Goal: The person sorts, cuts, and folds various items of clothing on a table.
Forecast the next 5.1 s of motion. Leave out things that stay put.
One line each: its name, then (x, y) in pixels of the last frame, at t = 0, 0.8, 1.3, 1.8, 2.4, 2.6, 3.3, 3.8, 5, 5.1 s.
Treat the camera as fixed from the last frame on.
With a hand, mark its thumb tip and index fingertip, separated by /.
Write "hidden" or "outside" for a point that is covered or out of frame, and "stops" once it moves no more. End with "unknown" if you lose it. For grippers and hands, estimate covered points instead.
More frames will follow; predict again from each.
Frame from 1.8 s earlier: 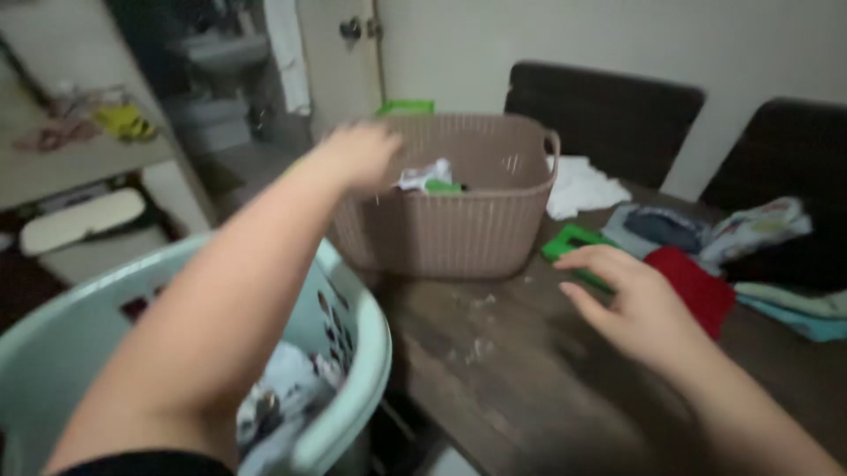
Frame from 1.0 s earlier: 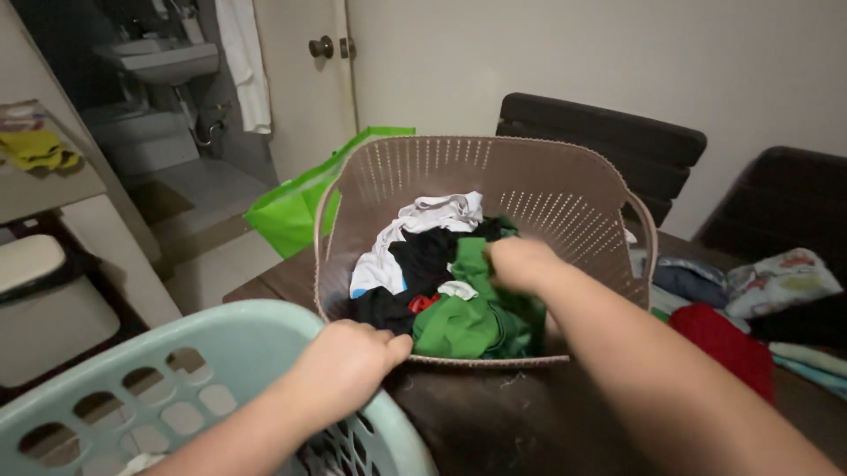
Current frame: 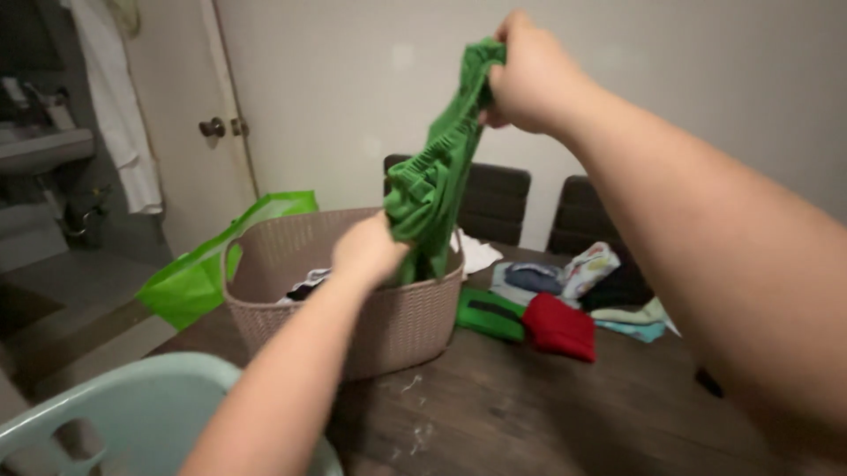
green pants: (434, 178) (328, 149) (508, 101) outside outside outside outside outside outside outside
left hand: (407, 246)/(394, 224) (277, 20)/(303, 21) (374, 37)/(401, 47) outside outside outside outside outside outside outside
right hand: (496, 70)/(496, 45) (369, 248)/(396, 200) (666, 21)/(609, 36) unknown

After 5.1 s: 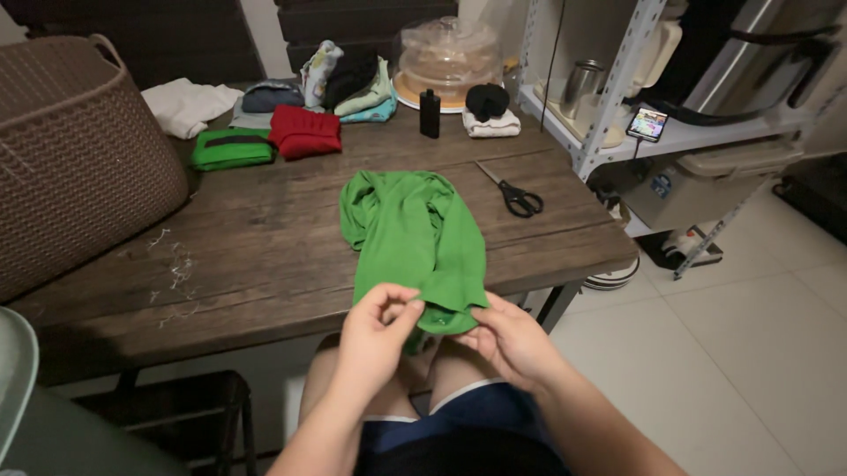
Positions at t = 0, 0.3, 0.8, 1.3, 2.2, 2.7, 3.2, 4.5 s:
green pants: (417, 249) (412, 254) (417, 255) (413, 253) (393, 187) (400, 171) (406, 172) (399, 181)
black-handled scissors: (511, 193) (511, 193) (511, 193) (511, 193) (511, 193) (509, 193) hidden (428, 241)
left hand: (419, 308)/(417, 302) (408, 301)/(415, 300) (420, 285)/(439, 287) (433, 301)/(425, 287) (407, 187)/(406, 183) (408, 195)/(407, 192) (406, 196)/(405, 191) (408, 215)/(408, 212)
right hand: (473, 312)/(453, 289) (487, 309)/(475, 289) (488, 301)/(465, 298) (496, 298)/(482, 292) (449, 210)/(439, 204) (520, 203)/(525, 185) unknown

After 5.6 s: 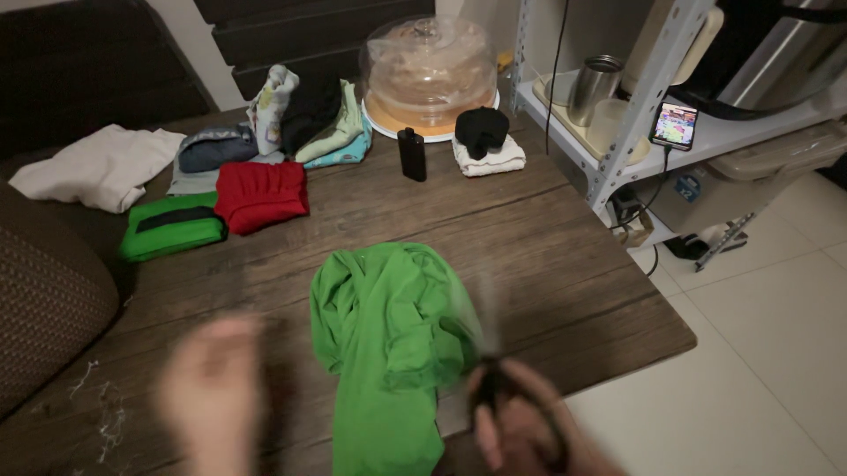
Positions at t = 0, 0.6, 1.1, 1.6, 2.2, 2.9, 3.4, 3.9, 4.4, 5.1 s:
green pants: (390, 337) (386, 330) (388, 330) (394, 323) (383, 318) (396, 322) (402, 321) (405, 320) stops
black-handled scissors: (490, 370) (485, 318) (482, 308) (484, 425) (488, 297) (551, 369) (483, 443) (467, 403) (464, 397) (488, 433)
left hand: (256, 339)/(254, 336) (414, 400)/(401, 385) (418, 373)/(412, 369) (401, 341)/(403, 339) (416, 360)/(411, 361) (430, 370)/(428, 373) (433, 377)/(432, 382) (435, 390)/(435, 388) (437, 394)/(436, 391) (420, 359)/(417, 357)
right hand: (506, 401)/(469, 396) (454, 367)/(467, 317) (452, 356)/(460, 320) (508, 460)/(482, 432) (446, 344)/(461, 311) (532, 393)/(525, 380) (491, 473)/(470, 471) (469, 451)/(444, 443) (469, 442)/(442, 433) outside/(482, 458)

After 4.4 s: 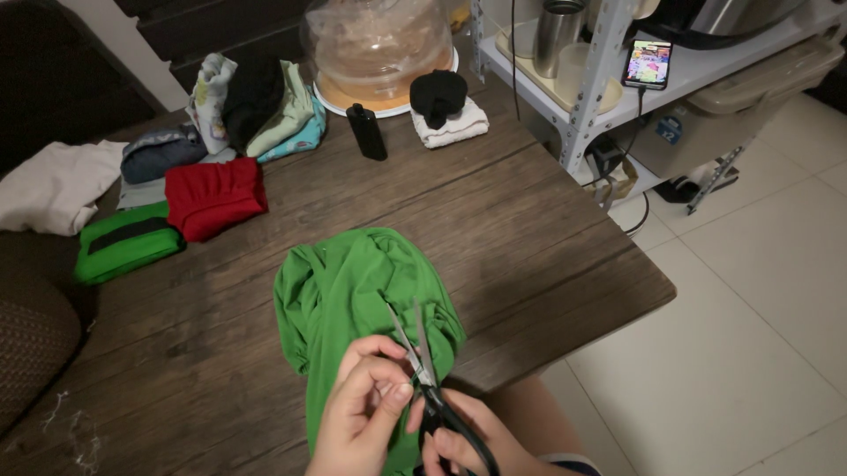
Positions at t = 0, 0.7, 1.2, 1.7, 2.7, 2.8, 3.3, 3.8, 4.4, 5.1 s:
green pants: (367, 315) (367, 314) (363, 328) (364, 329) (364, 328) (363, 328) (364, 340) (377, 346) (375, 342) (359, 335)
black-handled scissors: (430, 393) (463, 422) (447, 422) (434, 428) (422, 425) (419, 425) (467, 376) (556, 356) (511, 336) (460, 283)
left hand: (406, 390)/(404, 388) (381, 358)/(378, 357) (384, 393)/(381, 391) (381, 420)/(376, 417) (385, 439)/(375, 436) (384, 438)/(376, 438) outside/(114, 468) (8, 467)/outside (375, 440)/(369, 421) (344, 363)/(338, 340)
right hand: (439, 438)/(417, 427) (481, 475)/(462, 447) (481, 467)/(442, 456) (459, 475)/(425, 456) outside/(417, 467) outside/(417, 465) (489, 417)/(451, 410) (501, 420)/(515, 362) (471, 409)/(478, 357) (418, 333)/(431, 315)

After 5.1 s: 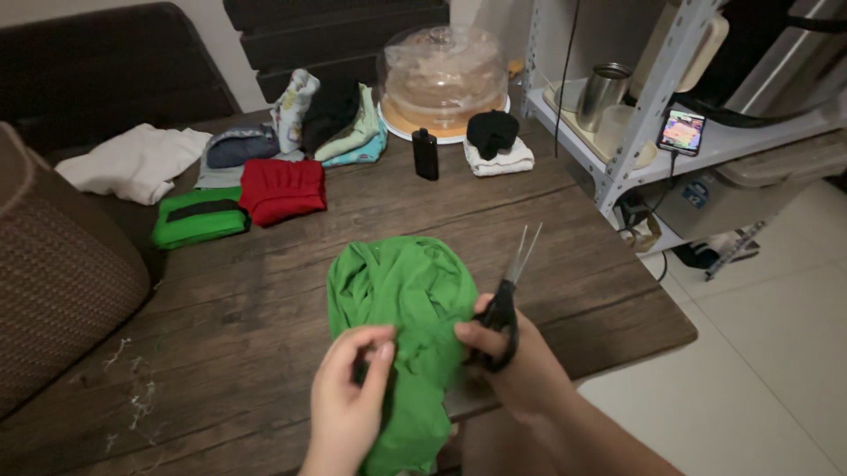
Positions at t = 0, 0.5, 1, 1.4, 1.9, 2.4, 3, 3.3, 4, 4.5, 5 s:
black-handled scissors: (506, 291) (495, 281) (491, 290) (503, 286) (509, 283) (502, 293) (504, 299) (478, 411) (404, 396) (416, 379) (431, 440)
left hand: (391, 349)/(388, 328) (412, 360)/(403, 349) (406, 335)/(418, 326) (418, 359)/(414, 339) (404, 355)/(402, 345) (430, 363)/(409, 342) (389, 343)/(395, 338) (375, 337)/(381, 330) (362, 365)/(362, 364) (358, 365)/(359, 367) (349, 346)/(349, 350)
right hand: (464, 330)/(473, 318) (451, 301)/(462, 296) (440, 346)/(462, 306) (449, 339)/(469, 303) (468, 328)/(474, 302) (456, 335)/(470, 312) (452, 343)/(471, 315) (496, 393)/(464, 418) (433, 418)/(393, 451) (443, 411)/(398, 439) (451, 466)/outside

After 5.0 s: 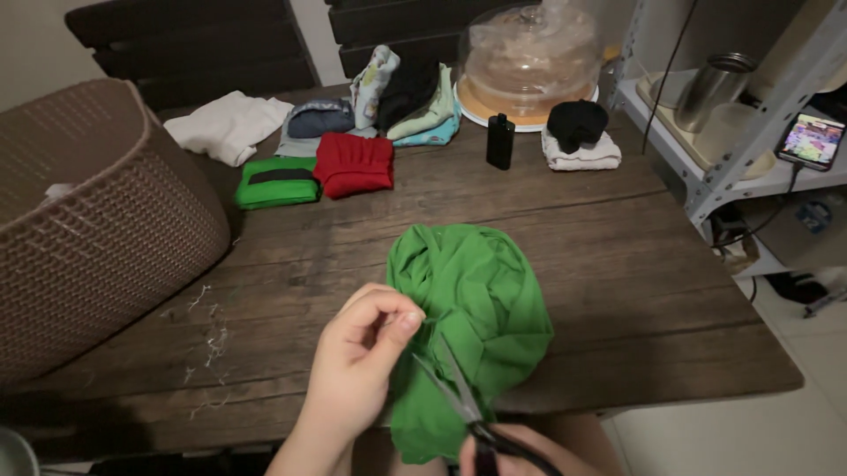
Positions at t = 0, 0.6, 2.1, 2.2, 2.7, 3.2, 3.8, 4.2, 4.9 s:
black-handled scissors: (478, 427) (441, 385) (520, 327) (519, 323) (545, 318) (574, 326) (462, 426) (470, 428) (436, 379)
left hand: (415, 320)/(414, 324) (403, 347)/(404, 349) (434, 391)/(417, 368) (453, 391)/(436, 360) (453, 380)/(451, 366) (415, 354)/(421, 344) (404, 349)/(407, 345) (399, 345)/(403, 344) (408, 363)/(414, 367)
right hand: (497, 456)/(470, 470) (460, 408)/(430, 429) (462, 382)/(498, 342) (469, 370)/(496, 336) (487, 370)/(511, 329) (513, 362)/(538, 332) (481, 469)/outside (487, 464)/outside (444, 410)/(424, 419)

